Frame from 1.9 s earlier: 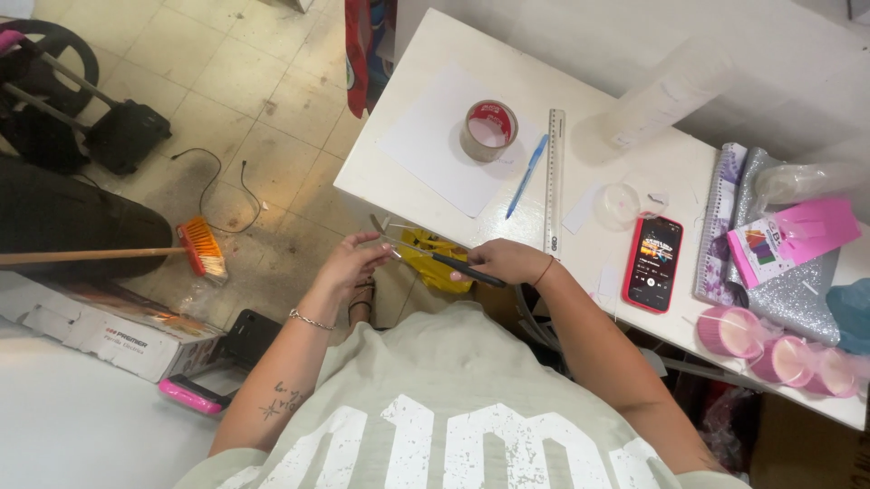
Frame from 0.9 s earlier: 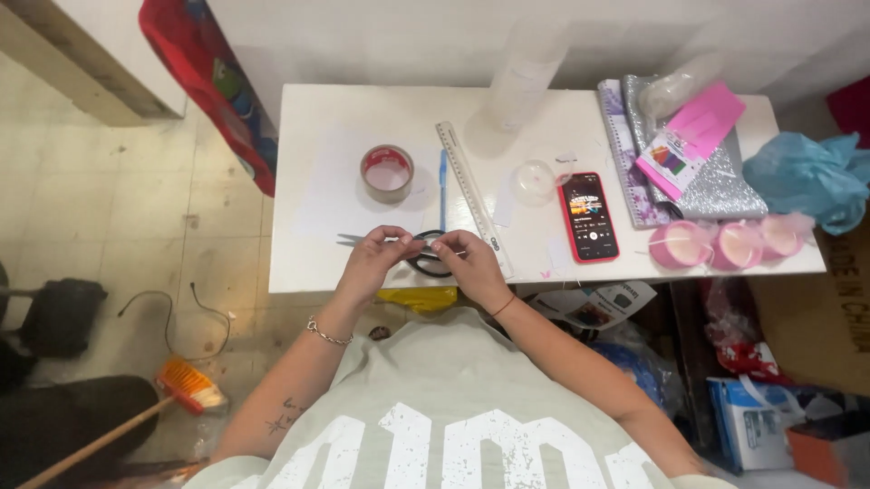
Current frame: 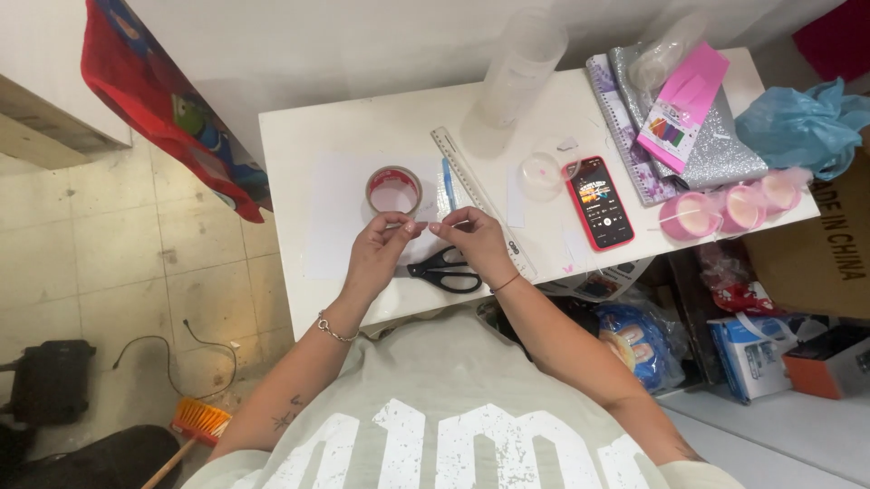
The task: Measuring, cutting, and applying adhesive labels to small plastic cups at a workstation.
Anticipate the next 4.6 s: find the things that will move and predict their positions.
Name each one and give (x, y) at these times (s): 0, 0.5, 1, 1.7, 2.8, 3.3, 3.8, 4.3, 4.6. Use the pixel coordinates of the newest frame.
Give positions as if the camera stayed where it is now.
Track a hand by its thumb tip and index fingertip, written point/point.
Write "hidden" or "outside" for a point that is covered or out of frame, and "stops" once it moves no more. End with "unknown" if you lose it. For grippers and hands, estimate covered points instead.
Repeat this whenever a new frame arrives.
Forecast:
white handwritten paper label: hidden hidden (419, 216) (432, 233) (455, 231) (452, 231) (463, 242) (501, 236) (527, 222)
piece of clear tape: (426, 225) (430, 206) (420, 213) (432, 230) (456, 228) (453, 228) (464, 239) (503, 232) (530, 218)
left hand: (413, 224)/(413, 219) (416, 219)/(413, 195) (384, 224)/(385, 212) (429, 231)/(417, 217) (458, 238)/(454, 225) (460, 238)/(455, 226) (457, 235)/(454, 231) (500, 231)/(494, 230) (534, 215)/(523, 214)
right hand: (425, 231)/(437, 226) (430, 204)/(438, 199) (432, 223)/(423, 189) (437, 241)/(455, 184) (466, 226)/(474, 222) (461, 224)/(468, 220) (477, 225)/(507, 202) (512, 232)/(513, 227) (534, 220)/(534, 211)

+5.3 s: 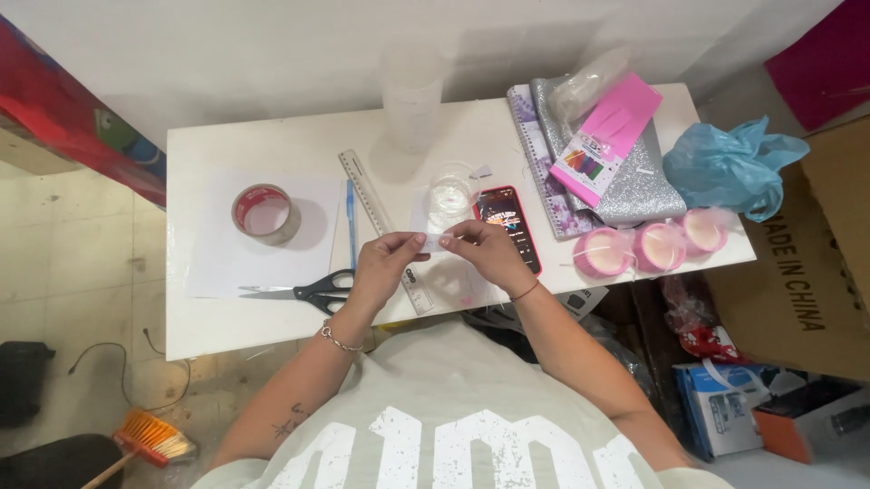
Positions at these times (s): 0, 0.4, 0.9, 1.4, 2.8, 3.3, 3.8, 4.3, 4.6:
small clear plastic cup: (450, 200) (450, 200) (437, 215) (433, 219) (429, 216) (420, 222) (418, 219) stops
white handwritten paper label: (432, 243) (423, 239) (445, 228) (432, 245) (429, 241) stops
piece of clear tape: (432, 239) (423, 233) (445, 223) (432, 240) (429, 235) stops
left hand: (425, 235)/(425, 235) (405, 233)/(402, 220) (415, 226)/(399, 195) (414, 224)/(405, 194) (431, 228)/(396, 196) (412, 214)/(388, 188) (402, 210)/(384, 183) (388, 205)/(376, 180) (379, 196)/(372, 180)
right hand: (443, 241)/(444, 235) (447, 234)/(448, 228) (461, 224)/(462, 219) (442, 243)/(450, 238) (436, 230)/(451, 224) (443, 219)/(446, 219) (432, 226)/(440, 223) (432, 225)/(452, 206) (443, 231)/(466, 216)

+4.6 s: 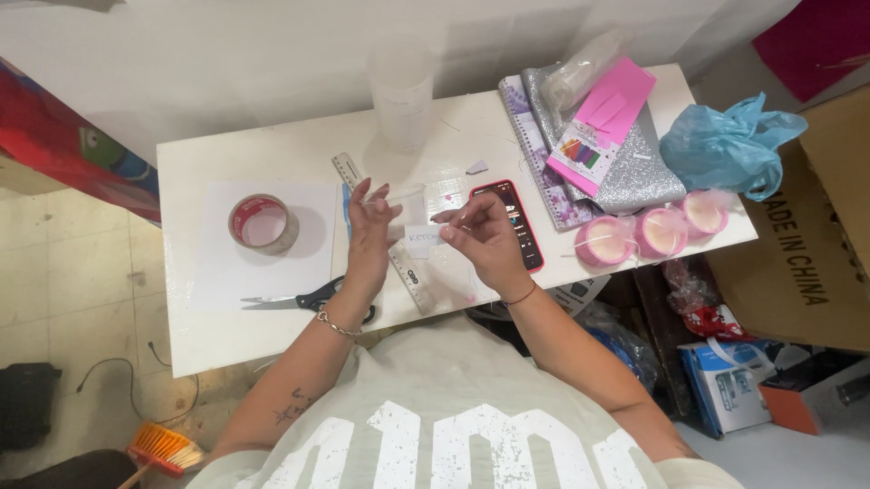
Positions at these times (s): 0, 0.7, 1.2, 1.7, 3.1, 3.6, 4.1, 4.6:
small clear plastic cup: (411, 215) (417, 214) (418, 215) (417, 216) (423, 225) (409, 208) (431, 199) (427, 214)
white handwritten paper label: (424, 238) (426, 233) (423, 229) (422, 231) (425, 238) (410, 203) (426, 183) hidden
left hand: (375, 200)/(366, 183) (376, 200)/(375, 184) (382, 203)/(380, 184) (393, 222)/(380, 184) (405, 217)/(399, 187) (379, 192)/(398, 202) (399, 201)/(395, 205) (437, 242)/(394, 185)
right hand: (442, 231)/(464, 214) (440, 225)/(468, 208) (437, 220)/(465, 208) (436, 220)/(464, 209) (439, 221)/(439, 197) (430, 237)/(430, 196) (435, 245)/(436, 198) (480, 214)/(468, 195)

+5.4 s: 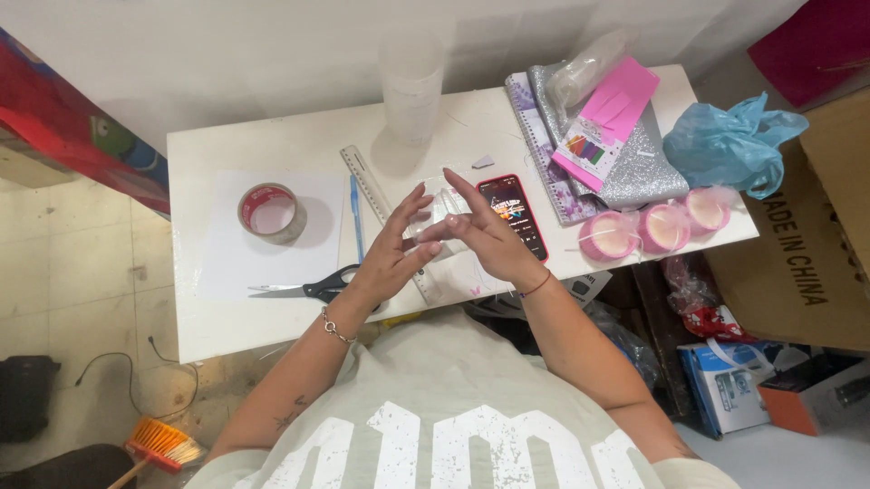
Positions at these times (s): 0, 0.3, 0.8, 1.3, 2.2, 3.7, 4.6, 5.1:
black-handled scissors: (313, 289) (313, 289) (313, 289) (313, 289) (306, 293) (326, 311) (316, 309) (315, 312)
small clear plastic cup: (442, 205) (444, 213) (421, 217) (355, 233) (325, 228) stops
left hand: (445, 249)/(433, 201) (458, 273)/(436, 200) (428, 226)/(405, 185) (310, 242)/(310, 228) (256, 351)/(267, 349) (235, 316)/(249, 313) (251, 317)/(263, 314) (248, 316)/(259, 317)
right hand: (447, 220)/(441, 175) (455, 221)/(445, 183) (437, 252)/(435, 204) (382, 242)/(374, 237) (357, 289)/(353, 273) (323, 330)/(362, 320) (328, 328)/(355, 322) (318, 336)/(347, 327)

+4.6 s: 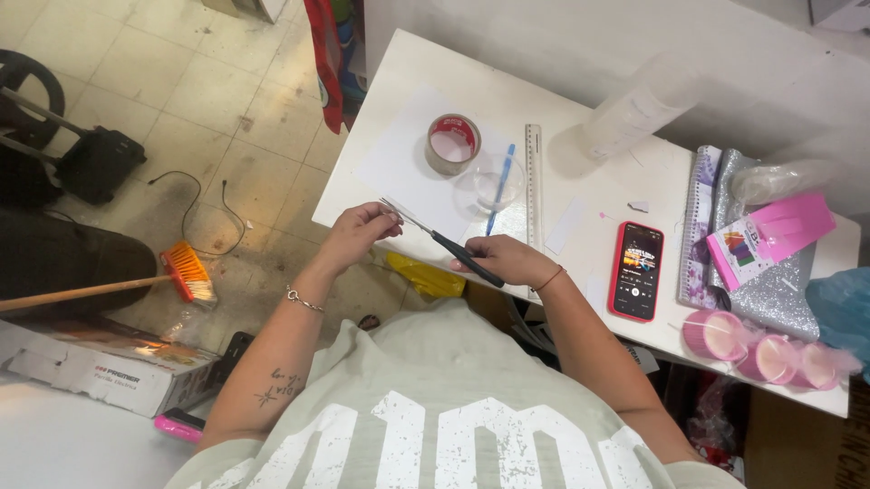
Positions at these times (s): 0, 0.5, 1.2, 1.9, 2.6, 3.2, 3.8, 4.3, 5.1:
small clear plastic cup: (485, 183) (485, 183) (485, 183) (485, 183) (483, 179) (484, 197) (508, 206) (514, 203) (508, 198)
white handwritten paper label: hidden hidden hidden hidden hidden (485, 204) (509, 214) (512, 215) hidden
piece of clear tape: (396, 211) (395, 209) (397, 201) (443, 197) (471, 197) (513, 214) (503, 225) stops
left hand: (395, 217)/(400, 221) (396, 215)/(400, 221) (389, 199)/(364, 164) (426, 199)/(409, 163) (426, 199)/(422, 157) (478, 186)/(457, 159) (517, 199)/(485, 166) (520, 206)/(482, 162) (518, 219)/(483, 158)
right hand: (454, 264)/(470, 272) (448, 266)/(465, 273) (454, 266)/(474, 275) (468, 231)/(471, 221) (489, 206)/(511, 161) (522, 213)/(529, 210) (508, 229)/(518, 228) (515, 224)/(524, 227) (514, 221)/(529, 232)

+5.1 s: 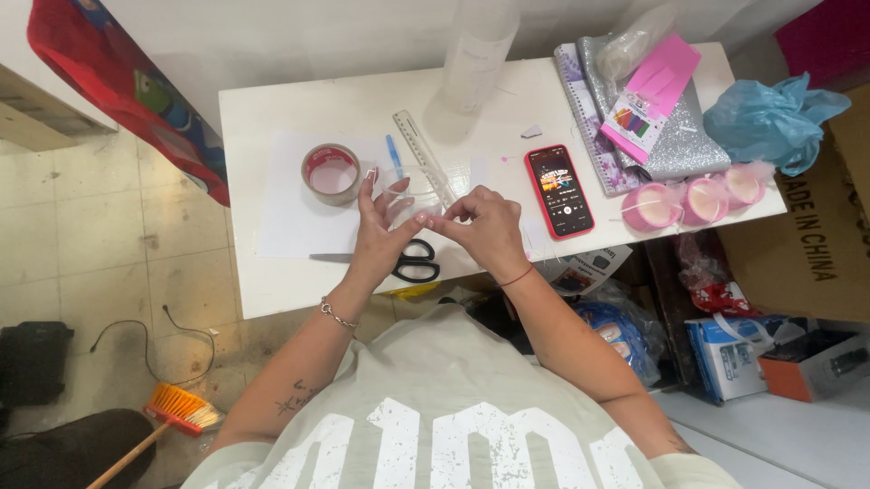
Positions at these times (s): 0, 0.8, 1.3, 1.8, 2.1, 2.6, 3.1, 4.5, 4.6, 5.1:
small clear plastic cup: (412, 198) (430, 200) (452, 183) (467, 166) (468, 171) (448, 171) (456, 171) outside outside (480, 9)
white handwritten paper label: hidden (431, 210) (454, 196) (470, 175) (469, 178) (446, 177) (451, 179) hidden hidden hidden
piece of clear tape: (421, 220) (434, 219) (453, 208) hidden hidden hidden hidden hidden hidden hidden
left hand: (427, 217)/(369, 175) (433, 211)/(396, 171) (458, 203)/(410, 167) (472, 188)/(423, 156) (482, 192)/(411, 154) (452, 191)/(391, 149) (442, 189)/(399, 134) (411, 176)/(411, 170) (410, 175)/(412, 170) (400, 172)/(409, 187)
right hand: (426, 220)/(446, 221) (445, 210)/(461, 219) (459, 211)/(475, 207) (476, 198)/(488, 140) (474, 200)/(485, 149) (451, 203)/(468, 151) (449, 208)/(475, 156) (476, 13)/(502, 18) (474, 20)/(499, 22) (472, 18)/outside

